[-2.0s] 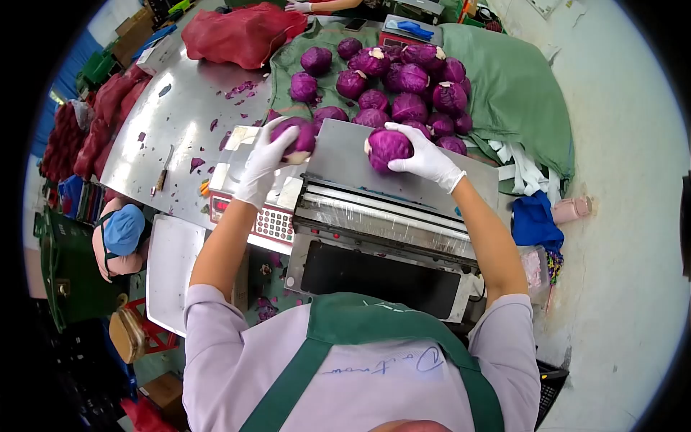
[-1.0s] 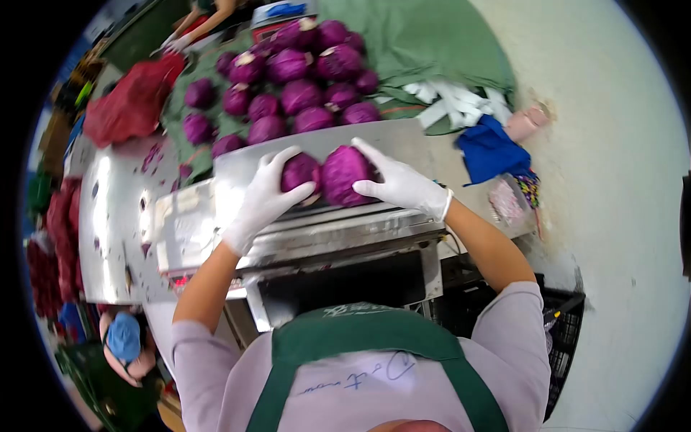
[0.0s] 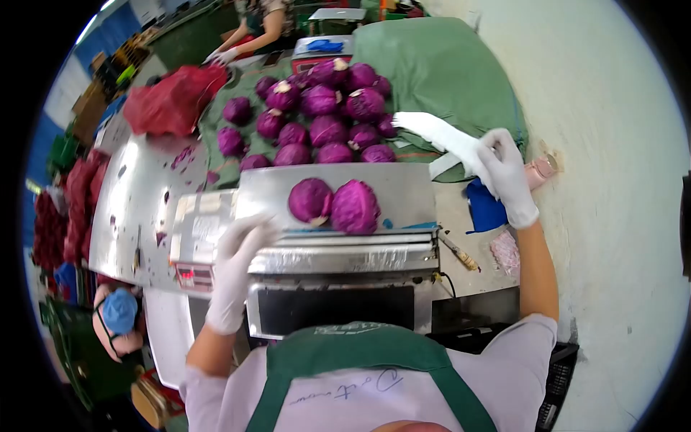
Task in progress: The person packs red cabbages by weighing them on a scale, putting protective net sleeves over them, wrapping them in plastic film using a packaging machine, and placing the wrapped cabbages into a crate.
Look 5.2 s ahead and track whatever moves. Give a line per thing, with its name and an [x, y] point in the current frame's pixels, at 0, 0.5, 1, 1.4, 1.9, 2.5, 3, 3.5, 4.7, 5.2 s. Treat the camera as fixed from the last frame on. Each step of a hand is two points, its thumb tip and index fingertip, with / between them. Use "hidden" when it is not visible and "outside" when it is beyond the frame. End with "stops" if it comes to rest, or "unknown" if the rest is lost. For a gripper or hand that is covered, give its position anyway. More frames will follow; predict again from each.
small red cabbage: [311, 201] [311, 201] [311, 201] [311, 201] [311, 201] [302, 210] [289, 329] [285, 303] [289, 212] [289, 212]
bright red cabbage: [355, 207] [355, 207] [355, 207] [355, 207] [355, 207] [361, 221] [349, 335] [345, 318] [334, 210] [334, 210]
white foam net sleeve: [445, 136] [333, 331] [312, 357] [317, 306] [328, 222] [327, 213] [317, 330] [309, 296] [314, 209] [303, 216]
left hand: [259, 230]/[267, 218] [285, 257]/[298, 247] [288, 266]/[294, 264] [297, 278]/[314, 285] [278, 204]/[280, 196] [281, 182]/[300, 186] [270, 308]/[290, 309] [256, 295]/[272, 277] [305, 147]/[305, 148] [286, 163]/[290, 157]
right hand: [480, 147]/[484, 145] [383, 363]/[369, 344] [325, 286]/[327, 281] [364, 286]/[349, 289] [388, 208]/[386, 214] [378, 190]/[361, 202] [352, 295]/[324, 301] [344, 328]/[365, 273] [353, 160]/[352, 167] [339, 168]/[338, 172]

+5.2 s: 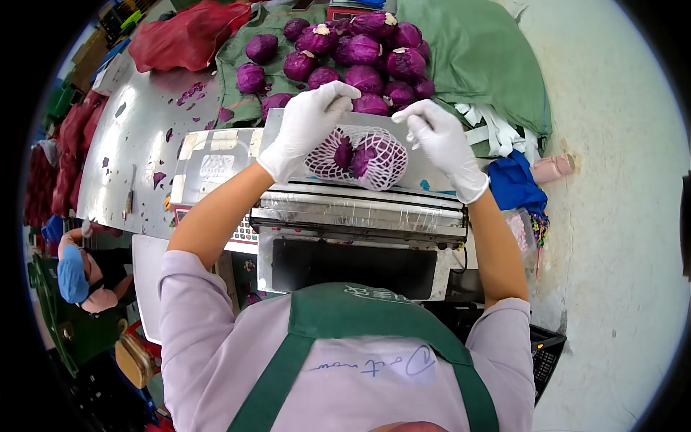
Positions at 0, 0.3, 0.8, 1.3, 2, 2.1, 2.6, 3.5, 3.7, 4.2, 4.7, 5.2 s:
small red cabbage: [331, 153] [331, 153] [331, 153] [331, 153] [343, 144] [348, 146] [342, 163] [328, 294] [332, 291] [342, 301] [352, 295] [283, 331]
bright red cabbage: [379, 160] [379, 160] [379, 160] [379, 160] [393, 149] [398, 148] [391, 163] [370, 297] [377, 291] [391, 303] [395, 302] [333, 333]
white foam net sleeve: [356, 158] [356, 158] [356, 158] [356, 158] [368, 147] [373, 148] [370, 163] [350, 293] [354, 290] [367, 301] [372, 296] [315, 324]
clear plastic film sheet: hidden hidden hidden [362, 213] [370, 145] [373, 149] [370, 163] [357, 291] [351, 288] [361, 300] [373, 295] [312, 322]
left hand: [347, 102]/[350, 96] [317, 121]/[317, 105] [329, 141]/[325, 121] [292, 202]/[312, 195] [340, 159]/[338, 115] [344, 133]/[333, 132] [317, 152]/[346, 139] [315, 290]/[333, 275] [278, 296]/[292, 298] [278, 292]/[289, 288] [355, 312]/[358, 299] [308, 274]/[333, 273]
right hand: [409, 118]/[403, 122] [395, 139]/[392, 124] [423, 150]/[423, 133] [426, 216]/[428, 216] [404, 179]/[406, 125] [403, 174]/[407, 126] [435, 170]/[420, 140] [396, 276]/[373, 277] [427, 290]/[406, 290] [444, 289]/[446, 310] [361, 293]/[360, 300] [321, 331]/[307, 309]

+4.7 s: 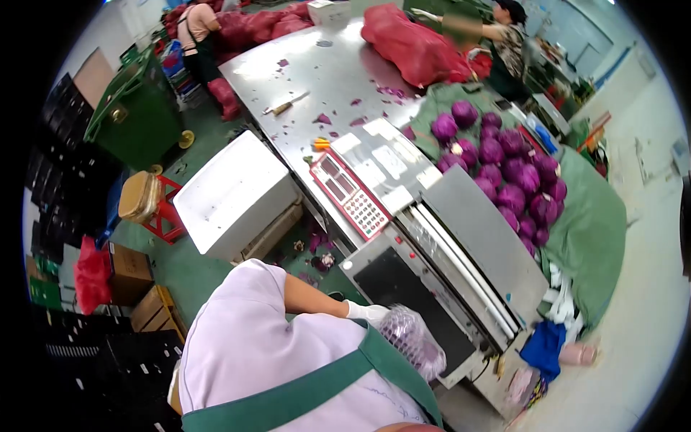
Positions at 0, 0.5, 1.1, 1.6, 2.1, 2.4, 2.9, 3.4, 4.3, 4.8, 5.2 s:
small red cabbage: [402, 328] [374, 303] [394, 383] outside outside hidden hidden hidden hidden hidden hidden
bright red cabbage: [425, 357] [416, 334] [448, 362] outside outside outside hidden hidden hidden hidden hidden
white foam net sleeve: [413, 341] [394, 319] [422, 373] outside outside outside hidden hidden hidden hidden hidden
clear plastic film sheet: [413, 341] [393, 316] [421, 371] outside outside outside hidden hidden hidden hidden hidden
red cabbage with pale stem: [444, 127] [444, 127] [444, 127] [444, 127] [444, 127] [444, 127] [444, 127] [444, 127] [411, 113] [369, 149] [377, 147]
left hand: [391, 342]/[398, 336] [413, 284]/[426, 298] [451, 336]/[459, 346] [462, 427]/[469, 413] outside/[462, 427] [423, 388]/[431, 383] [370, 198]/[388, 198] [428, 114]/[420, 101] [411, 100]/[416, 106] [355, 140]/[358, 131] [338, 137]/[336, 128]
right hand: [407, 333]/[400, 338] [439, 317]/[422, 300] [431, 387]/[465, 373] outside outside outside [466, 396]/[486, 390] [446, 388]/[449, 390] [450, 373]/[445, 374] [474, 384]/[484, 379] [551, 348]/[553, 340]

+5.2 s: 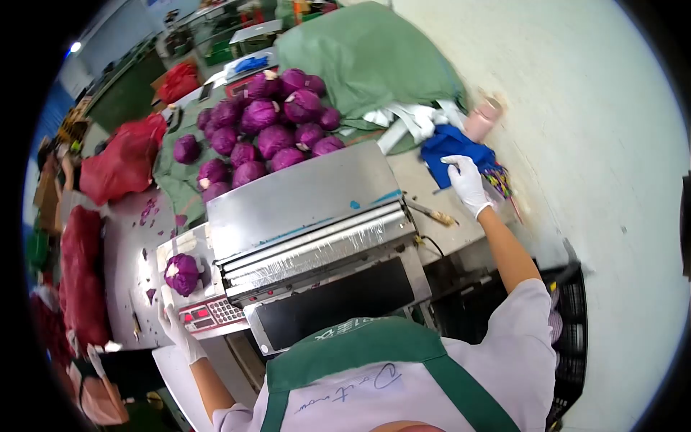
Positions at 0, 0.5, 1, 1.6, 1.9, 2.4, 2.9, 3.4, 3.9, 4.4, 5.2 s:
red cabbage with pale stem: [182, 274] [182, 274] [182, 274] [182, 274] [182, 274] [182, 274] [182, 274] [182, 274] [187, 279] [198, 363] [293, 340]
white foam net sleeve: hidden [423, 127] [463, 99] [313, 314] [286, 325] [214, 363] [194, 317] [189, 281] [182, 274] [197, 353] [283, 338]
left hand: [166, 305]/[161, 299] [188, 364]/[183, 357] [191, 345]/[189, 332] [290, 316]/[292, 301] [227, 319]/[233, 306] [169, 323]/[158, 316] [158, 299]/[170, 298] [159, 295]/[167, 291] [177, 287]/[178, 285] [170, 330]/[189, 319] [233, 342]/[249, 325]
right hand: [453, 167]/[447, 160] [421, 118]/[421, 112] [443, 83]/[441, 78] [295, 298]/[299, 290] [278, 323]/[285, 310] [169, 327]/[168, 300] [176, 313]/[185, 313] [197, 259]/[200, 252] [176, 251]/[178, 259] [184, 340]/[193, 358] [306, 289]/[281, 310]

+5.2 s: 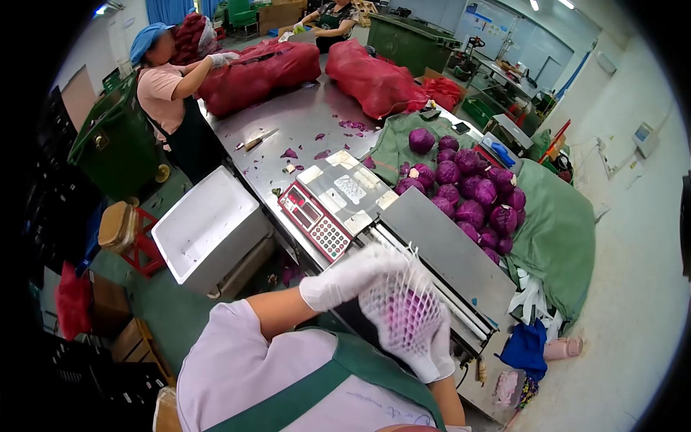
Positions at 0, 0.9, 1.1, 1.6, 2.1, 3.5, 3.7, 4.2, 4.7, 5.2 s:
red cabbage with pale stem: [406, 311] [353, 177] [352, 185] [347, 182] [347, 182] [347, 182] [347, 182] [348, 182] [433, 205] [459, 260]
white foam net sleeve: [402, 302] [353, 181] [351, 188] [347, 184] [347, 184] [347, 184] [347, 184] [347, 185] [431, 209] [458, 261]
left hand: [404, 266]/[417, 273] [342, 162]/[347, 162] [343, 171]/[346, 170] [252, 149]/[257, 146] [244, 167]/[249, 164] [251, 162]/[258, 160] [268, 147]/[275, 145] [336, 157]/[337, 162] [435, 185]/[433, 192] [436, 238]/[440, 228]
right hand: [442, 300]/[409, 290] [362, 170]/[363, 166] [355, 178]/[364, 174] [382, 172]/[384, 167] [386, 180]/[383, 173] [403, 188]/[399, 182] [402, 176]/[398, 167] [359, 178]/[366, 183] [457, 200]/[453, 201] [487, 285]/[491, 279]

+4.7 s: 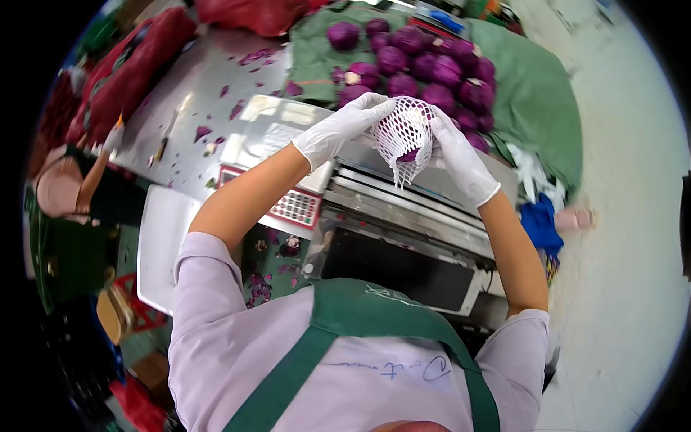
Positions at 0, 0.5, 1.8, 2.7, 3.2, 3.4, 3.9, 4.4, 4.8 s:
red cabbage with pale stem: [403, 131] [455, 179] [455, 184] [424, 291] [424, 281] [429, 291] [421, 310] [408, 313] [379, 319]
white foam net sleeve: [403, 136] [454, 181] [455, 184] [424, 290] [424, 280] [429, 291] [421, 310] [408, 313] [379, 319]
clear plastic film sheet: hidden hidden [455, 188] [418, 287] [422, 280] [430, 292] [421, 311] [406, 313] [378, 321]
left hand: [396, 102]/[394, 106] [420, 164]/[418, 145] [440, 212]/[475, 159] [437, 286]/[437, 295] [380, 263]/[383, 277] [380, 258]/[385, 268] [410, 314]/[401, 315] [402, 269]/[404, 288] [389, 299]/[379, 299]
right hand: [433, 113]/[423, 109] [493, 195]/[493, 184] [470, 195]/[471, 157] [440, 272]/[421, 269] [458, 291]/[452, 295] [477, 289]/[470, 300] [439, 299]/[436, 311] [428, 291]/[433, 297] [397, 279]/[388, 282]

